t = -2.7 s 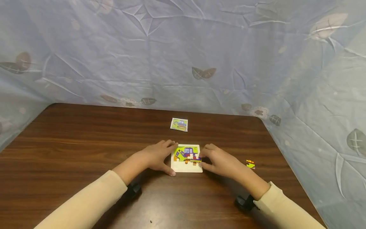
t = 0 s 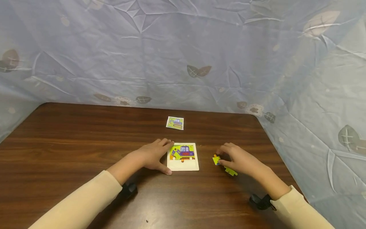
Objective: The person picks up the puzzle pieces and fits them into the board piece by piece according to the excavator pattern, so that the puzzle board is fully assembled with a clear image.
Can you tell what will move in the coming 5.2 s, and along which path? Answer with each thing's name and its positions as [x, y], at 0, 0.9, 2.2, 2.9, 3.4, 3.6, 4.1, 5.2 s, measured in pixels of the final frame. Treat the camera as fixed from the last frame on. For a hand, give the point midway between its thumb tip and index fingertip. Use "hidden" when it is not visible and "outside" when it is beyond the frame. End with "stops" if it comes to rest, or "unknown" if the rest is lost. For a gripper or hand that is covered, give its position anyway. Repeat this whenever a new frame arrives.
green puzzle piece with blue patch: [217, 160] [217, 161] [181, 164] [175, 163] stops
right hand: [216, 159] [218, 163] [183, 164] [178, 165] [177, 165] [175, 163] [174, 165] [214, 161]

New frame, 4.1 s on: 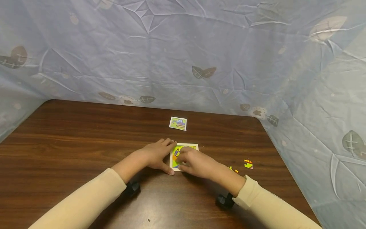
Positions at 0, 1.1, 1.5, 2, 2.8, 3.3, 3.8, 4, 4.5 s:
green puzzle piece with orange tab: [233, 169] [233, 169] [233, 169] [233, 169] [233, 172] [218, 166] [193, 166] [188, 165] [185, 164]
right hand: [177, 165] [217, 162] [239, 162] [239, 169] [234, 173] [220, 168] [196, 168] [192, 167] [188, 167]

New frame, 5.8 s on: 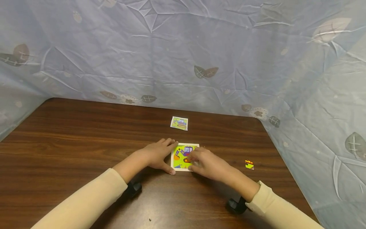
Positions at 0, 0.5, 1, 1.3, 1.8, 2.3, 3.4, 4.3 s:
green puzzle piece with red stripe: [249, 165] [249, 165] [249, 165] [249, 164] [249, 164] [249, 164] [225, 162] [198, 164]
right hand: [188, 164] [186, 166] [190, 164] [213, 162] [247, 166] [250, 166] [228, 165] [200, 166]

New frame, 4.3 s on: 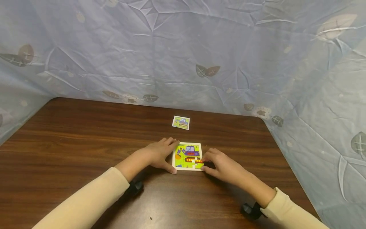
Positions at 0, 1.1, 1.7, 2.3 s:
right hand: [201, 165] [196, 163] [196, 165] [199, 156]

